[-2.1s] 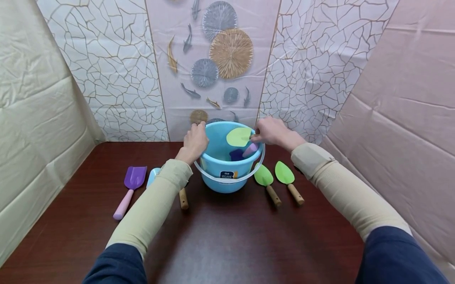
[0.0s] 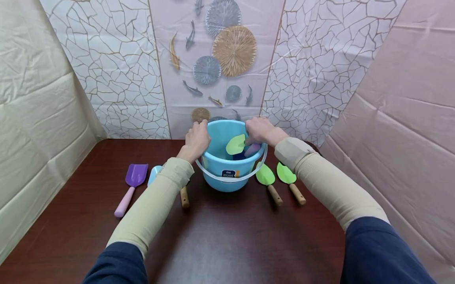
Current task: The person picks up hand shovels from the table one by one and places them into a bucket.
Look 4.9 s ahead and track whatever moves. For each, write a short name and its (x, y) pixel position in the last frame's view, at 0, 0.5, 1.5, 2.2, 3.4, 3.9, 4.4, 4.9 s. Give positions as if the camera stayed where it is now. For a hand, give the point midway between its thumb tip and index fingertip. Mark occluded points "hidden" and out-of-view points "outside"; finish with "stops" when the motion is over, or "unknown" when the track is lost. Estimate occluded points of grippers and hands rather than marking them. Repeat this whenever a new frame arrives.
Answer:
green trowel with wooden handle: (240, 143) (240, 145) (240, 148) stops
right hand: (255, 139) (253, 142) (251, 145) (250, 147) (248, 148) (249, 149) (246, 126) (277, 123)

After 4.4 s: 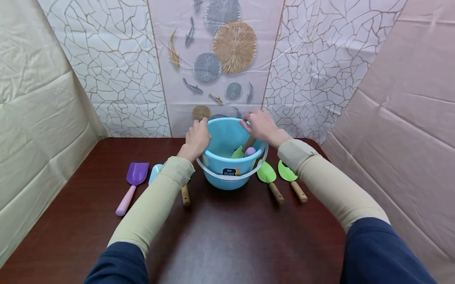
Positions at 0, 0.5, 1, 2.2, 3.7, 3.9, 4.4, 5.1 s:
green trowel with wooden handle: (291, 179) (291, 179) (291, 179) (291, 178) (281, 141) (281, 137) (276, 131) (263, 124)
right hand: (247, 124) (278, 120) (289, 150) (297, 184) (290, 150) (289, 146) (286, 140) (275, 130)

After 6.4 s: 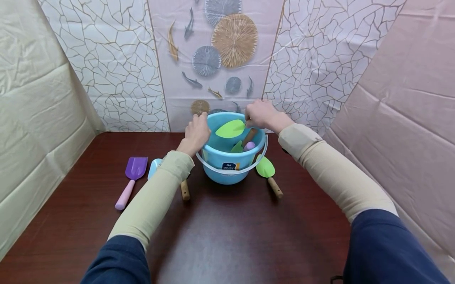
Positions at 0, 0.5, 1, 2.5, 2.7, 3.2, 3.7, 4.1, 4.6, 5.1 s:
green trowel with wooden handle: (240, 126) (234, 132) (232, 137) (233, 144) stops
right hand: (254, 125) (248, 130) (243, 133) (242, 135) (243, 136) (242, 137) (243, 137) (242, 136) (244, 134) (250, 112)

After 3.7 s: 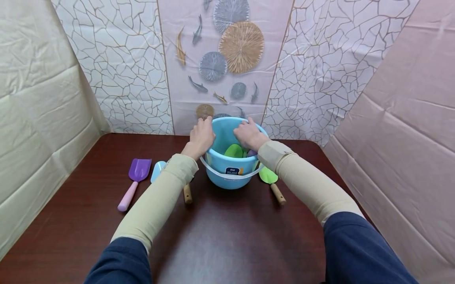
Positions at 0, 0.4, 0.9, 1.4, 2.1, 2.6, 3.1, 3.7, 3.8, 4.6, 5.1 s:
green trowel with wooden handle: (272, 182) (272, 182) (272, 182) (272, 182) (272, 182) (272, 182) (273, 180) (281, 162) (282, 159) (282, 136) (275, 122)
right hand: (247, 141) (247, 141) (248, 139) (255, 117) (283, 152) (282, 188) (282, 189) (289, 174) (290, 170) (292, 148) (286, 134)

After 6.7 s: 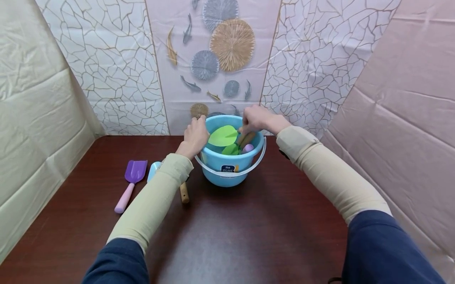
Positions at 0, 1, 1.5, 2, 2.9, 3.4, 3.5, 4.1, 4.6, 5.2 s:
green trowel with wooden handle: (232, 134) (226, 141) (224, 142) (224, 143) (226, 147) (226, 146) (225, 146) (226, 146) (234, 149) (234, 149)
right hand: (249, 132) (240, 136) (237, 138) (237, 137) (235, 139) (233, 138) (233, 137) (234, 137) (243, 115) (253, 122)

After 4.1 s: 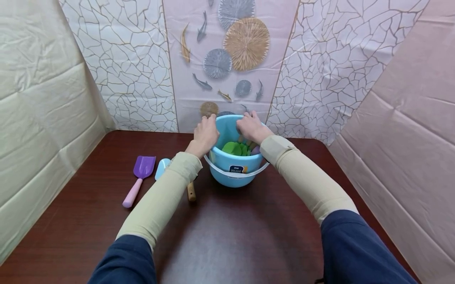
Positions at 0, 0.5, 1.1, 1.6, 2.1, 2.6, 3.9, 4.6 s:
green trowel with wooden handle: (235, 147) (244, 150) stops
yellow shovel with wooden handle: (191, 185) (191, 185) (191, 185) (191, 185) (191, 185) (199, 176) (194, 145) (196, 135)
left hand: (220, 124) (221, 125) (220, 120) (202, 126) (196, 176) (199, 179) (192, 153) (191, 141)
right hand: (245, 138) (254, 116) (264, 123) stops

